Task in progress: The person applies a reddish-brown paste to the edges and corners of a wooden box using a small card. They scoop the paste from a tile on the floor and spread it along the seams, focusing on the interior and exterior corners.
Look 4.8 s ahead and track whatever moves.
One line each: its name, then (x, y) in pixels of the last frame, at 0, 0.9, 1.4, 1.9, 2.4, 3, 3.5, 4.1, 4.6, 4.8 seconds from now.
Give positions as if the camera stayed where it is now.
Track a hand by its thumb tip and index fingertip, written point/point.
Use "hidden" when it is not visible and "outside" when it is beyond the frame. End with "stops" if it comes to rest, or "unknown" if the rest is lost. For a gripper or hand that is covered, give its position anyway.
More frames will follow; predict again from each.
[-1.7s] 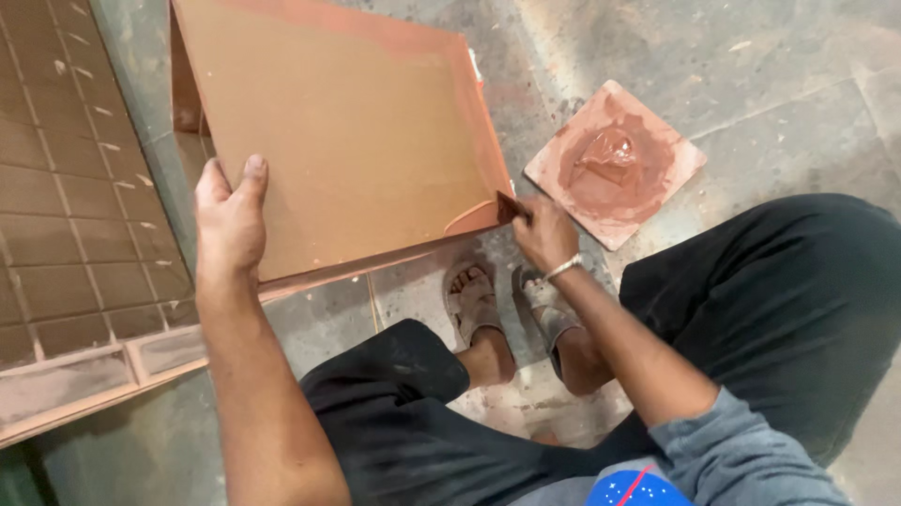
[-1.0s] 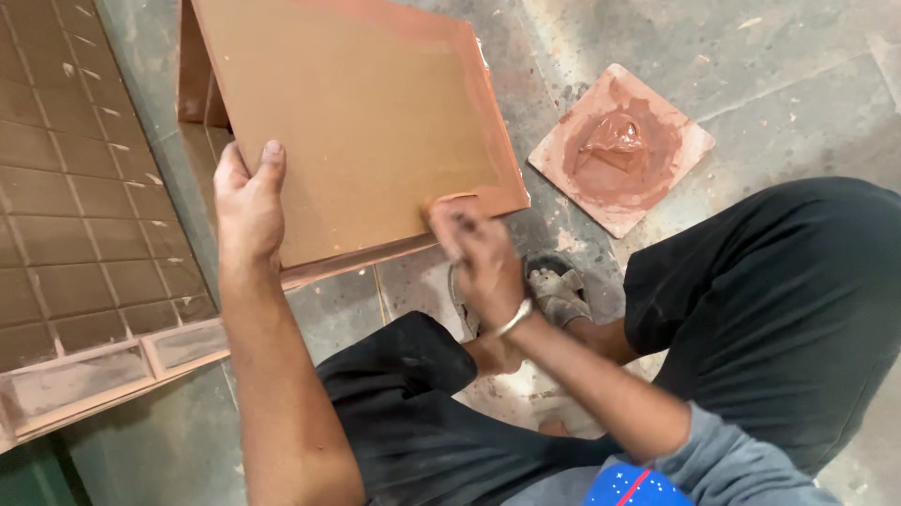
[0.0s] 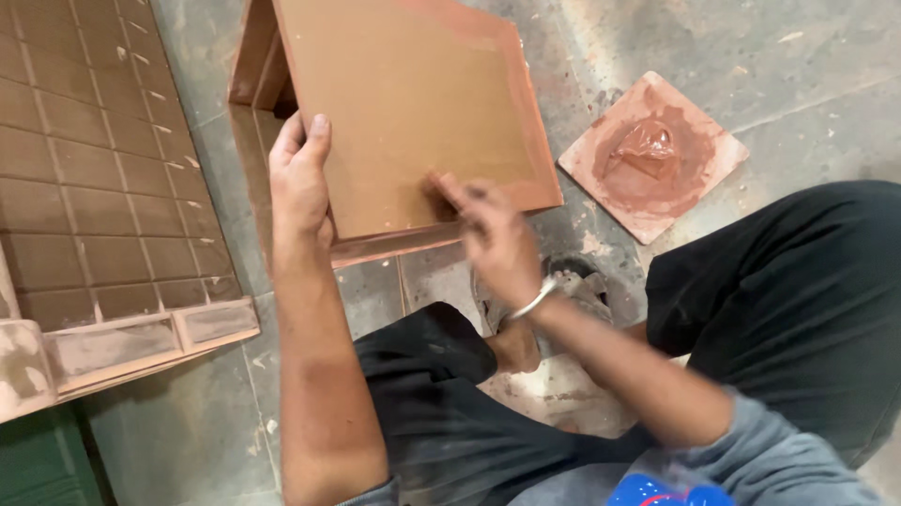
wooden box: (387, 124) (382, 130) (389, 124) (389, 115) (393, 111) (389, 111) (367, 104) (360, 76) stops
small paste-smeared card: (450, 193) (480, 199) (518, 200) (382, 225) (538, 199) (502, 204) (550, 89) (519, 88) (510, 41) (514, 40)
left hand: (321, 120)/(331, 99) (324, 115)/(343, 93) (322, 112)/(343, 92) (323, 113)/(338, 92) (331, 109)/(330, 89) (310, 113)/(311, 94) (314, 125)/(275, 93) (305, 112)/(261, 87) stops
right hand: (471, 224)/(442, 177) (497, 220)/(471, 186) (529, 214)/(519, 182) (416, 245)/(393, 222) (543, 225)/(540, 194) (511, 216)/(496, 198) (553, 95)/(546, 94) (540, 93)/(532, 90) (543, 37)/(518, 36) (555, 43)/(526, 41)

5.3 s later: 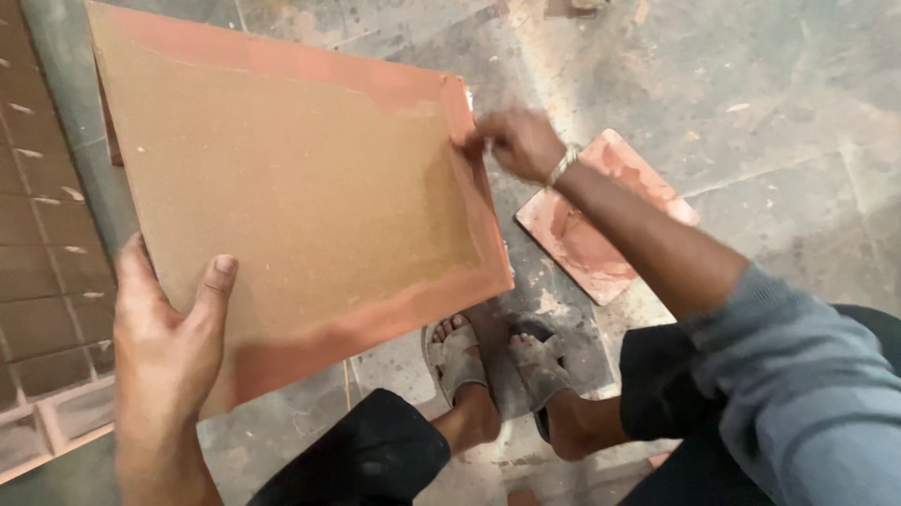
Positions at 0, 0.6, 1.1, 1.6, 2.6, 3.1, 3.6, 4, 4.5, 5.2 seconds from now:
wooden box: (298, 197) (299, 184) (312, 195) (306, 186) (307, 184) (310, 181) (300, 178) (316, 177) (305, 176) (327, 158)
small paste-smeared card: (476, 143) (487, 198) (461, 74) (502, 237) (478, 160) (518, 307) (494, 282) (522, 266) (506, 302) (698, 216)
left hand: (225, 255)/(165, 221) (206, 265)/(144, 227) (232, 254)/(163, 215) (222, 255)/(165, 219) (220, 250)/(161, 214) (211, 249)/(162, 213) (208, 249)/(162, 215) (226, 248)/(174, 209) (243, 241)/(195, 190) (417, 177)/(362, 83)
right hand: (498, 144)/(471, 139) (509, 227)/(489, 196) (480, 79)/(458, 68) (523, 233)/(487, 221) (515, 170)/(489, 153) (541, 317)/(512, 292) (491, 302)/(491, 268) (525, 275)/(519, 259) (522, 317)/(501, 317) (718, 203)/(716, 196)

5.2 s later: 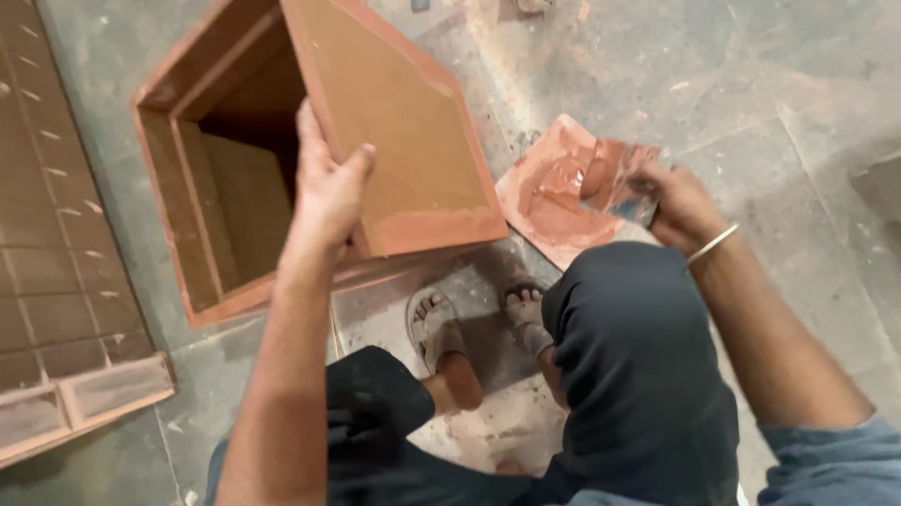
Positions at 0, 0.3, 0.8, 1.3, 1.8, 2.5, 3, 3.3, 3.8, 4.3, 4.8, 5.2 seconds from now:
wooden box: (317, 162) (348, 131) (391, 96) (298, 217) stops
small paste-smeared card: (622, 180) (607, 195) (588, 205) (537, 214) (539, 257) (560, 253) (639, 340) (591, 316) (443, 274) (406, 275) (394, 266) (396, 269)
left hand: (371, 144)/(325, 76) (419, 142)/(377, 79) (455, 164)/(430, 101) (531, 232)/(530, 224) (529, 268)/(532, 264) (533, 250)/(539, 228) (592, 321)/(630, 283) (534, 306)/(564, 265) (394, 282)/(411, 238) (361, 279)/(379, 236) (349, 277)/(363, 235) (352, 277)/(367, 236)
right hand: (636, 166)/(633, 161) (614, 189)/(606, 171) (608, 190)/(597, 189) (572, 182)/(551, 182) (501, 178)/(490, 158) (619, 153)/(587, 153) (806, 352)/(684, 296) (739, 374)/(624, 333) (530, 102)/(494, 36) (539, 86)/(477, 42) (526, 149)/(464, 91) (520, 126)/(466, 64)

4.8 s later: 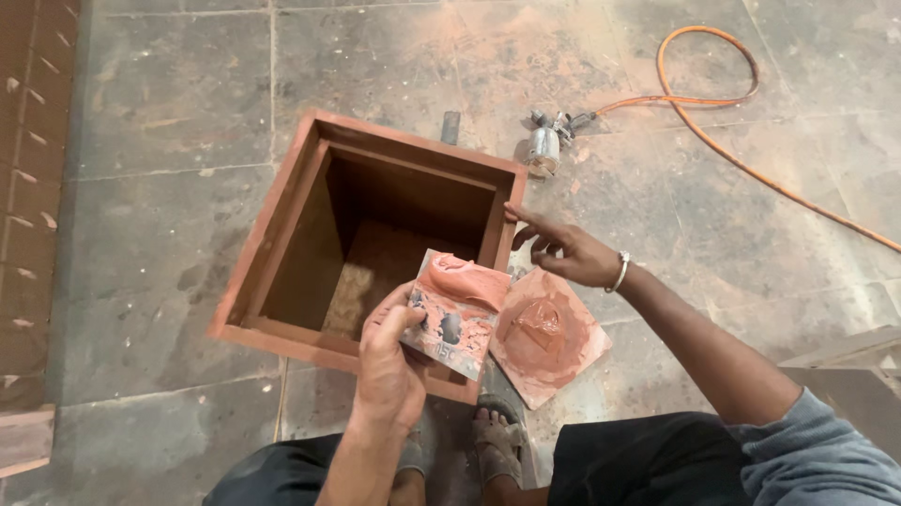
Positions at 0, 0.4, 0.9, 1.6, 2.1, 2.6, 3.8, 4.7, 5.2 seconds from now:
wooden box: (377, 253) (377, 253) (377, 253) (377, 253) (377, 253) (377, 253) (377, 253) (377, 253) (407, 236)
small paste-smeared card: (456, 312) (456, 314) (450, 301) (441, 282) (436, 283) (432, 272) (441, 278) (436, 328) (412, 286)
left hand: (416, 311)/(436, 280) (416, 312)/(439, 282) (410, 302)/(427, 271) (401, 287)/(420, 250) (397, 292)/(413, 255) (393, 283)/(410, 250) (398, 284)/(413, 252) (388, 321)/(417, 276) (385, 269)/(406, 258)
right hand: (542, 259)/(512, 204) (540, 242)/(520, 187) (544, 268)/(524, 211) (520, 347)/(490, 292) (544, 334)/(518, 279) (517, 370)/(490, 318) (524, 465)/(481, 416) (484, 399)/(533, 318) (500, 362)/(562, 273)

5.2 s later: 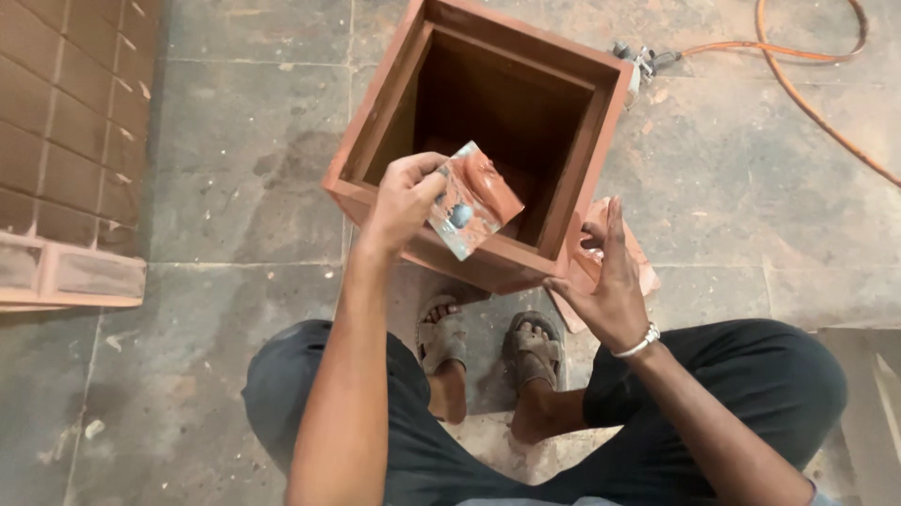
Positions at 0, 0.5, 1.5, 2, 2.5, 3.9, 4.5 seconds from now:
wooden box: (476, 143) (469, 124) (442, 131) stops
small paste-smeared card: (469, 200) (454, 236) (522, 207) (502, 172) (480, 160) (442, 143) (423, 138)
left hand: (446, 178)/(466, 172) (441, 208)/(464, 212) (494, 177)/(516, 178) (462, 162)/(483, 153) (439, 149)/(460, 133) (399, 145)/(419, 114) (377, 143)/(393, 118)
right hand: (541, 286)/(621, 198) (567, 247)/(630, 142) (577, 276)/(554, 223) (570, 235)/(606, 162) (562, 239)/(571, 173) (500, 306)/(496, 237) (438, 317)/(434, 249)

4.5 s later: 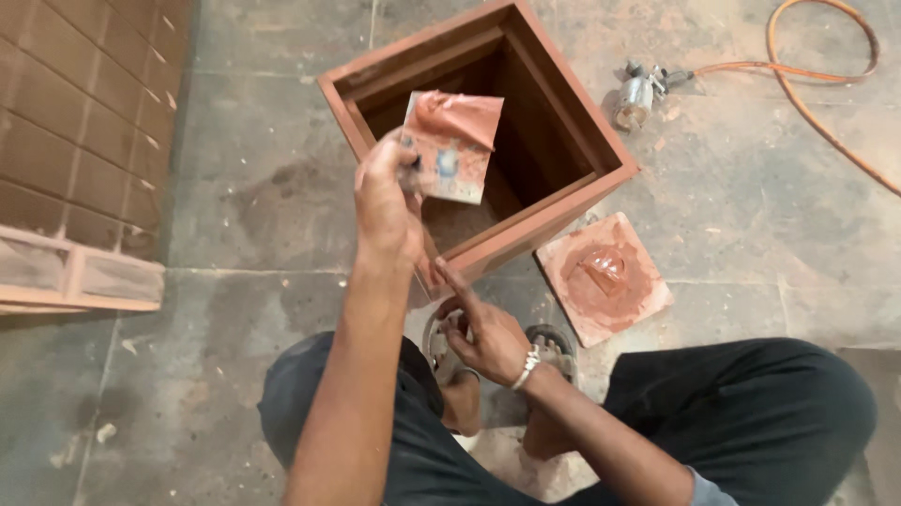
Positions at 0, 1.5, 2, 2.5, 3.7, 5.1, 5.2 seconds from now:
wooden box: (476, 143) (476, 143) (476, 143) (476, 143) (476, 143) (472, 130) (468, 125)
small paste-smeared card: (449, 146) (498, 231) (479, 174) (453, 169) (536, 250) (423, 157) (429, 158)
left hand: (404, 149)/(421, 125) (466, 205)/(498, 182) (425, 165)/(449, 126) (407, 163)/(434, 124) (511, 222)/(542, 208) (396, 137)/(400, 136) (401, 139)/(405, 139)
right hand: (453, 325)/(452, 257) (593, 247)/(570, 194) (487, 321)/(459, 262) (550, 284)/(505, 232) (618, 274)/(570, 202) (507, 186)/(607, 149) (521, 163)/(618, 123)

